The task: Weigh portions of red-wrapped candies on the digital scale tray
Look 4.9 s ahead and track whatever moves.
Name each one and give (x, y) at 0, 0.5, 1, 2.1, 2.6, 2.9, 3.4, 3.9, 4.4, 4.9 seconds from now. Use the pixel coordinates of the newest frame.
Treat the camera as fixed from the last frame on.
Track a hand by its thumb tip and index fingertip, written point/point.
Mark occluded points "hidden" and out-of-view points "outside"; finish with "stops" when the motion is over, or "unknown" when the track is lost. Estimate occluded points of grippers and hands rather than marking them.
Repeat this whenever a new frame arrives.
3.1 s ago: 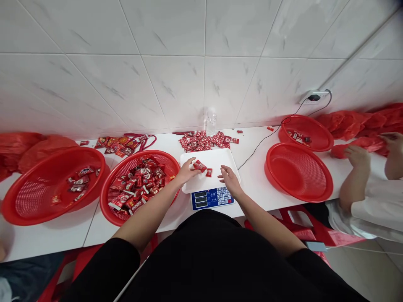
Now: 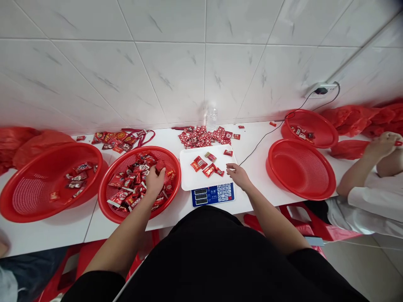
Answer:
small red candy: (228, 153) (228, 153) (228, 153) (215, 160) (216, 159) (216, 159) (216, 159) (216, 159) (216, 159) hidden
large red candy packet: (160, 166) (199, 174) (199, 174) (199, 174) (199, 174) (199, 174) (199, 174) (198, 175) (195, 177) (169, 179)
left hand: (166, 169)/(163, 167) (189, 172)/(188, 165) (165, 184)/(165, 180) (171, 191)/(171, 185) (171, 188)/(171, 183) (170, 187)/(169, 186) (189, 172)/(186, 165) (195, 178)/(194, 172) (192, 162)/(203, 165) (165, 169)/(171, 168)
right hand: (227, 170)/(226, 166) (224, 173)/(223, 167) (224, 172)/(222, 166) (216, 165)/(212, 159) (220, 166)/(216, 160) (220, 166)/(216, 160) (220, 169)/(218, 163) (211, 175)/(207, 168) (202, 176)/(191, 169) (202, 164)/(208, 153)

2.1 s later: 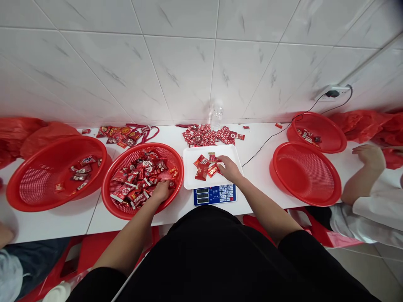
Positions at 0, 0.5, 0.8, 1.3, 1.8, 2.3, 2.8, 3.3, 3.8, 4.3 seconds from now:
large red candy packet: (201, 174) (201, 174) (201, 174) (201, 174) (201, 174) (198, 176) (172, 177) (168, 181) (179, 179) (183, 175)
small bunch of red candies: hidden hidden hidden hidden hidden hidden (201, 166) (203, 167) (244, 158) (299, 171)
left hand: (173, 188)/(173, 183) (173, 185)/(173, 181) (172, 184)/(171, 183) (193, 171)/(189, 163) (198, 177)/(197, 170) (197, 161)/(207, 164) (168, 167)/(175, 166) (164, 174)/(169, 171) (177, 172)/(181, 170) (182, 167)/(186, 165)
right hand: (219, 165)/(216, 158) (224, 166)/(220, 160) (224, 166)/(220, 160) (224, 169)/(221, 163) (214, 175)/(210, 167) (205, 175)/(195, 168) (206, 164)/(212, 152) (202, 170)/(203, 164) (248, 151)/(247, 153) (284, 153)/(287, 149)

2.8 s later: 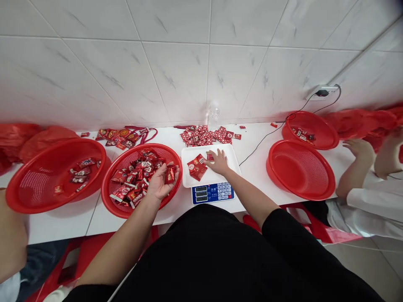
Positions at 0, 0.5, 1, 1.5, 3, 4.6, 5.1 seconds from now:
large red candy packet: (170, 174) (167, 179) (177, 177) (181, 173) hidden hidden hidden
small bunch of red candies: (199, 165) (201, 165) (241, 156) (292, 167) stops
left hand: (166, 165)/(172, 164) (163, 172)/(167, 170) (175, 170)/(179, 169) (180, 166)/(184, 163) (174, 161)/(170, 157) unknown
right hand: (203, 162)/(209, 151) (200, 169)/(200, 163) (244, 149)/(243, 151) (277, 150)/(280, 146) (253, 163)/(255, 156) (214, 185)/(210, 183) (219, 176)/(216, 174)

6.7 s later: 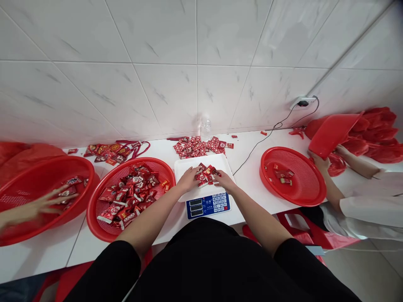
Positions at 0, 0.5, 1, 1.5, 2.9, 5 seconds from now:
left hand: (201, 181)/(200, 167) (171, 187)/(171, 183) (162, 203)/(163, 197) (160, 204)/(161, 205) (174, 187)/(173, 193) (164, 200)/(162, 201)
right hand: (213, 175)/(212, 173) (218, 179)/(219, 178) (220, 175)/(219, 170) (220, 181)/(219, 176) (224, 183)/(224, 186) (213, 181)/(214, 178)

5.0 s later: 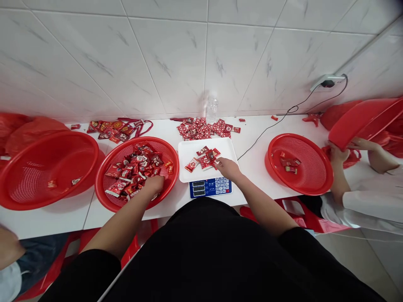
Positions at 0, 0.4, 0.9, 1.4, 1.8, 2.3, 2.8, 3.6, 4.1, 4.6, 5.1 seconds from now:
bunch of assorted red candies: (207, 158) (205, 158) (203, 157) (203, 159) (200, 157) (195, 158) (163, 164) (174, 177) (171, 174) (158, 174) (85, 174)
left hand: (166, 180)/(164, 180) (181, 162)/(183, 157) (202, 168)/(198, 156) (210, 158)/(206, 152) (199, 152)/(202, 152) (193, 156)/(197, 153) (163, 161)/(165, 157) (171, 173)/(174, 170) (162, 167)/(172, 165) (138, 170)/(148, 164) (52, 169)/(64, 164)
right hand: (216, 164)/(216, 161) (212, 163)/(214, 151) (209, 163)/(210, 150) (206, 161)/(203, 153) (199, 163)/(196, 154) (195, 165)/(191, 154) (212, 165)/(209, 158) (198, 158)/(198, 156) (163, 180)/(161, 167) (153, 173)/(155, 154) (203, 169)/(205, 161)

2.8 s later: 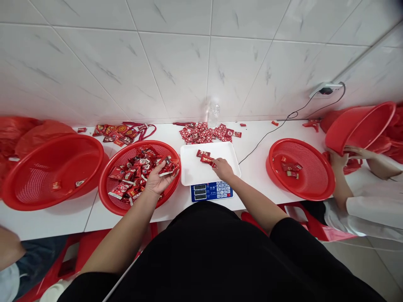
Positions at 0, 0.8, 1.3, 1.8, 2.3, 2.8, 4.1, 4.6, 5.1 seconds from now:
bunch of assorted red candies: (166, 167) (176, 180) (174, 176) (161, 177) (91, 176) (67, 173) stops
left hand: (166, 163)/(169, 159) (174, 176)/(177, 173) (165, 169)/(175, 167) (143, 172)/(152, 166) (62, 169)/(73, 165) (135, 177)/(134, 170) unknown
right hand: (214, 168)/(211, 162) (200, 161)/(200, 159) (166, 182)/(164, 169) (157, 175)/(159, 156) (206, 172)/(207, 164) (217, 171)/(217, 164) (218, 171)/(217, 166) (217, 171)/(215, 167) (220, 170)/(218, 165)

